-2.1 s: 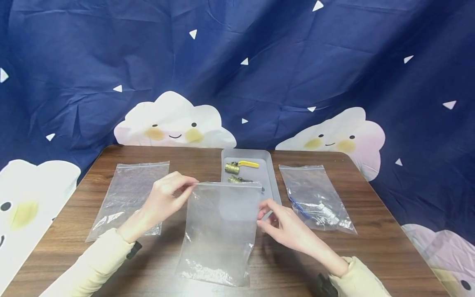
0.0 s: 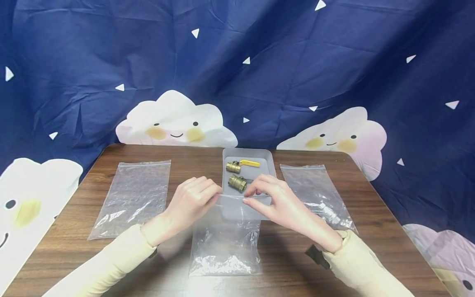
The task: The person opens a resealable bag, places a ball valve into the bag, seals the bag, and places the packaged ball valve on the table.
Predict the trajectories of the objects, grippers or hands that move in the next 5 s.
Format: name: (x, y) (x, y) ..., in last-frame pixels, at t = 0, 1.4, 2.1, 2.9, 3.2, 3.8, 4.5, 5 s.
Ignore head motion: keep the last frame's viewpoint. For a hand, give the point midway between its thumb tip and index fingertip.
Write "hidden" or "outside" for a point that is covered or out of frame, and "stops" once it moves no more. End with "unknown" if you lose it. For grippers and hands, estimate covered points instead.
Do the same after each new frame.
clear resealable plastic bag: (227, 233) (226, 236) (227, 241) (222, 239) stops
left hand: (225, 191) (233, 191) (238, 194) (236, 196) (237, 197) (240, 197) (243, 197) (244, 197)

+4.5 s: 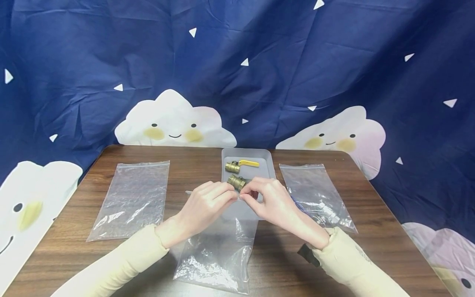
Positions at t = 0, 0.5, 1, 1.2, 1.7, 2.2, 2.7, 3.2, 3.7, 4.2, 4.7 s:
clear resealable plastic bag: (218, 241) (218, 241) (223, 241) (223, 241) (226, 243) (232, 240) (233, 242) (235, 240) stops
left hand: (242, 197) (243, 197) (238, 194) (240, 197) (242, 198) (236, 193) (239, 196) (236, 192) (233, 192) (235, 193) (231, 192)

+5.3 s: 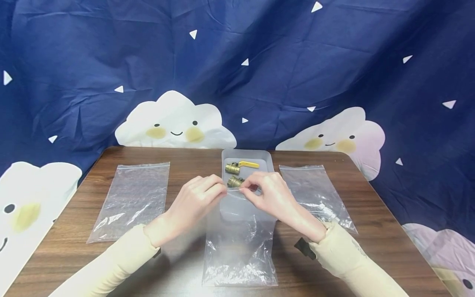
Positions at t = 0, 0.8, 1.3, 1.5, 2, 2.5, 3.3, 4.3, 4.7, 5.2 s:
left hand: (231, 192) (228, 197) (230, 192) (229, 193) (230, 199) (230, 197) (228, 195) (229, 200) (229, 202) (230, 207)
right hand: (247, 189) (250, 187) (245, 194) (249, 195) (249, 197) (252, 201) (256, 202) (257, 203) (255, 191) (258, 174)

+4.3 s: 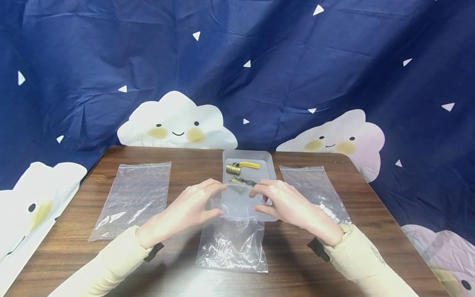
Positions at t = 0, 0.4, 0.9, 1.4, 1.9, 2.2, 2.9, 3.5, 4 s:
right hand: (258, 203) (256, 191) (259, 174) (253, 175) (247, 180) (247, 183) (244, 185) stops

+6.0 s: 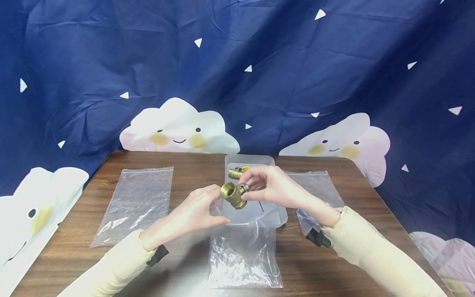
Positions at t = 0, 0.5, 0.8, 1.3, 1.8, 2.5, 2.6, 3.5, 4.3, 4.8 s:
clear resealable plastic bag: (244, 239) (243, 238) (242, 239) (242, 240) (235, 246) (234, 249) (234, 249) (235, 247) (234, 245) (238, 237)
brass ball valve with dark handle: (236, 195) (239, 202) (238, 204) (237, 213) (237, 220) (235, 230) (235, 231) (234, 238) stops
left hand: (235, 210) (236, 207) (236, 207) (238, 208) (237, 208) (236, 210) (236, 211) (239, 216) (231, 209) (219, 206)
right hand: (247, 193) (250, 201) (250, 202) (248, 210) (248, 220) (247, 227) (247, 228) (264, 219) (279, 218) (280, 207)

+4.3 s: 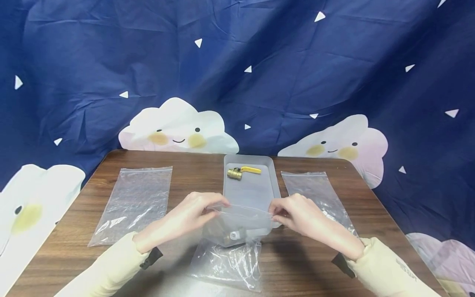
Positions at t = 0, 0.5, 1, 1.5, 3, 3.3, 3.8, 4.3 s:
clear resealable plastic bag: (233, 244) (237, 236) (239, 226) (238, 223) stops
left hand: (230, 209) (219, 205) (213, 197) (209, 196) (216, 188) (222, 191) (226, 189) (230, 191)
right hand: (277, 217) (278, 206) (285, 197) (287, 193) (277, 187) (275, 186) (271, 189) (265, 190)

